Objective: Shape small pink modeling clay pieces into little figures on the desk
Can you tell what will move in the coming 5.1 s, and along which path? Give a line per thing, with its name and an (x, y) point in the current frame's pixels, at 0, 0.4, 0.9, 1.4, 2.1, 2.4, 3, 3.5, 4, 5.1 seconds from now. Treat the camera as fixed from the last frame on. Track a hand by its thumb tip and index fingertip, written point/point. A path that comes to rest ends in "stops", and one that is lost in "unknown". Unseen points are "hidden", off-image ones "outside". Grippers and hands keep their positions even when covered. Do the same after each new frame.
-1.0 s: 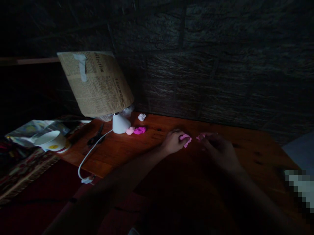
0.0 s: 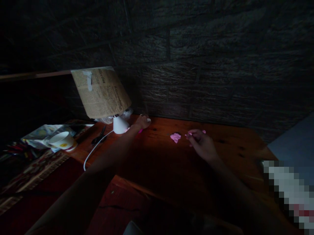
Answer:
white clay lump: (148, 120) (150, 131) stops
small pink clay piece: (189, 134) (190, 135) (189, 138) (185, 137) (186, 137) (192, 128) (190, 134) (190, 134) (188, 137) (187, 138)
left hand: (150, 122)/(149, 120) (151, 135)/(154, 129) (195, 145)/(197, 134) (186, 143)/(188, 134) (185, 140)/(186, 135) (194, 131)/(192, 130) (186, 144)/(186, 132) (184, 139)/(186, 127) (192, 142)/(194, 137) (189, 143)/(192, 139)
right hand: (186, 134)/(187, 134) (188, 133)/(188, 131) (186, 135)/(187, 139) (184, 138)/(182, 139) (186, 136)/(187, 136) (193, 126)/(190, 131) (190, 133)/(190, 132) (184, 136)/(186, 132) (189, 137)/(187, 135) (185, 139)/(182, 144)

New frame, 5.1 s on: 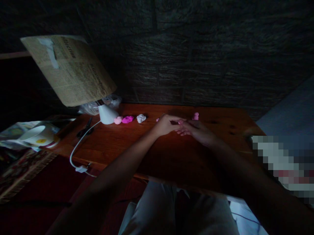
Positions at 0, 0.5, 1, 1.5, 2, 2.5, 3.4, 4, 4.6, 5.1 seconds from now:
left hand: (183, 127)/(186, 123) (185, 128)/(189, 118) (184, 124)/(186, 121) (183, 124)/(185, 123) (188, 129)/(192, 118) (184, 123)/(189, 116) (186, 125)/(189, 123) (188, 127)/(191, 117) (189, 130)/(190, 126) (187, 128)/(191, 119)
right hand: (178, 122)/(176, 128) (179, 123)/(177, 128) (183, 114)/(179, 124) (184, 116)/(179, 124) (184, 123)/(181, 122) (185, 117)/(180, 120) (183, 120)/(179, 124) (181, 119)/(178, 126) (184, 121)/(179, 125) (180, 120)/(178, 125)

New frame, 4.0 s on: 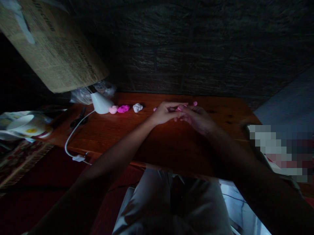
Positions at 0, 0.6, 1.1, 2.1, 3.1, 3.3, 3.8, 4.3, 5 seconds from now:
small pink clay piece: (181, 108) (181, 111) (180, 109) (179, 111) (162, 89) (177, 103) (182, 106) (181, 108) (181, 110)
left hand: (186, 114)/(189, 105) (186, 118)/(188, 113) (185, 116)/(189, 106) (182, 115)/(187, 108) (168, 89)/(169, 86) (183, 105)/(183, 105) (186, 109)/(189, 108) (185, 115)/(183, 111) (185, 114)/(184, 111)
right hand: (178, 106)/(176, 113) (182, 108)/(177, 113) (178, 106)/(176, 112) (177, 108)/(173, 118) (182, 99)/(177, 111) (185, 97)/(178, 110) (184, 103)/(181, 111) (183, 104)/(179, 112) (179, 106)/(175, 114)

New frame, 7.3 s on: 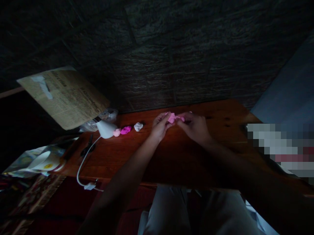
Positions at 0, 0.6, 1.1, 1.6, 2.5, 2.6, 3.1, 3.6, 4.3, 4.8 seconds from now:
pink clay lump: (171, 118) (155, 124) (151, 127) stops
small pink clay piece: (182, 119) (176, 124) (181, 121) (178, 121) (173, 116) (174, 119) (176, 121) (176, 123) (177, 130) (181, 132)
left hand: (170, 113)/(169, 114) (157, 123)/(157, 127) (182, 127)/(181, 119) (179, 125)/(179, 118) (176, 121)/(175, 116) (177, 122)/(176, 116) (178, 124)/(177, 120) (180, 125)/(178, 128) (184, 138)/(178, 138) (183, 143)/(180, 138)
right hand: (178, 120)/(175, 122) (172, 124)/(174, 126) (178, 115)/(178, 121) (175, 123)/(174, 124) (177, 120)/(175, 120) (176, 120)/(175, 119) (174, 123)/(175, 123) (175, 122)/(175, 126) (174, 132)/(188, 140) (174, 126)/(188, 136)

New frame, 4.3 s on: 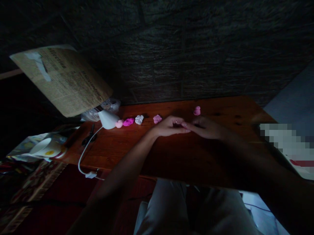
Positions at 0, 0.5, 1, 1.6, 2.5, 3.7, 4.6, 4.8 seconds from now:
small pink clay piece: (184, 125) (188, 127) (187, 120) (186, 122) (185, 117) (184, 122) (186, 113) (186, 117)
left hand: (191, 134)/(184, 133) (190, 139)/(186, 133) (192, 124)/(186, 130) (187, 126)/(180, 131) (186, 111)/(184, 121) (185, 109)/(178, 128) (188, 113)/(181, 125) (187, 115)/(179, 127)
right hand: (181, 126)/(195, 136) (182, 121)/(196, 132) (187, 110)/(190, 129) (182, 115)/(194, 127) (183, 117)/(186, 128) (182, 116)/(188, 126) (186, 112)/(190, 125) (187, 108)/(190, 126)

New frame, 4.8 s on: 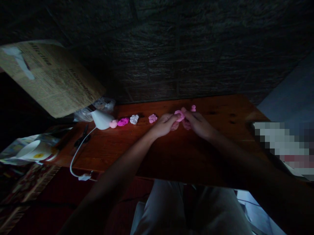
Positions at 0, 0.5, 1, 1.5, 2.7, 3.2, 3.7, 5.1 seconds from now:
left hand: (181, 113)/(173, 126) (180, 111)/(177, 127) (181, 112)/(177, 124) (177, 106)/(179, 123) (180, 107)/(176, 122) (179, 107)/(177, 123) (182, 113)/(182, 121) (181, 114)/(179, 110)
right hand: (181, 106)/(185, 124) (176, 113)/(183, 127) (181, 108)/(183, 125) (179, 109)/(183, 121) (178, 109)/(181, 126) (178, 109)/(183, 120) (178, 111)/(181, 123) (178, 111)/(179, 111)

